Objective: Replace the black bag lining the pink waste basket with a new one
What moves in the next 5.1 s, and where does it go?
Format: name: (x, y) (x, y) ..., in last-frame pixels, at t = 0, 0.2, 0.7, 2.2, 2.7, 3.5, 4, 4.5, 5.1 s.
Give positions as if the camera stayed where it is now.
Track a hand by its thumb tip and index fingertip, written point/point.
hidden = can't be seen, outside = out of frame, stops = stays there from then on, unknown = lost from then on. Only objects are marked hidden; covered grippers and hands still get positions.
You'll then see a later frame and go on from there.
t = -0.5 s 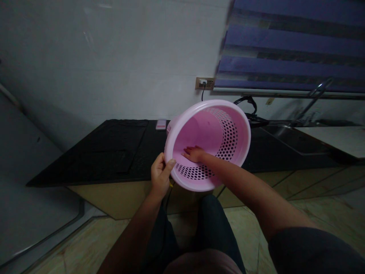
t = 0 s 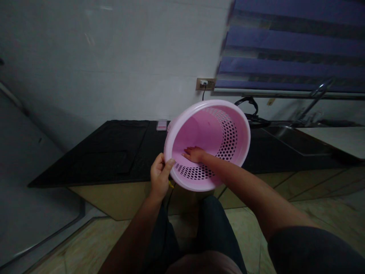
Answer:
left hand: (173, 158)/(169, 165) (173, 158)/(169, 164) (173, 157)/(169, 159) (176, 166)/(169, 154) (175, 167)/(169, 153) (175, 167)/(167, 154) (174, 167)/(167, 155) (173, 165)/(167, 158) (172, 163)/(170, 164)

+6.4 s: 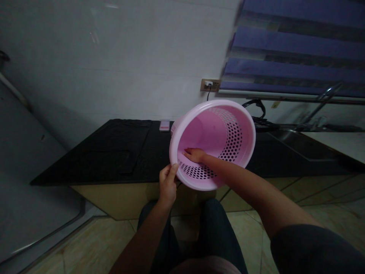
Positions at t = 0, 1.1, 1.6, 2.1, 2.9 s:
left hand: (179, 163)/(179, 164) (175, 159)/(179, 165) (175, 158)/(179, 162) (173, 158)/(177, 161) (181, 167)/(178, 161)

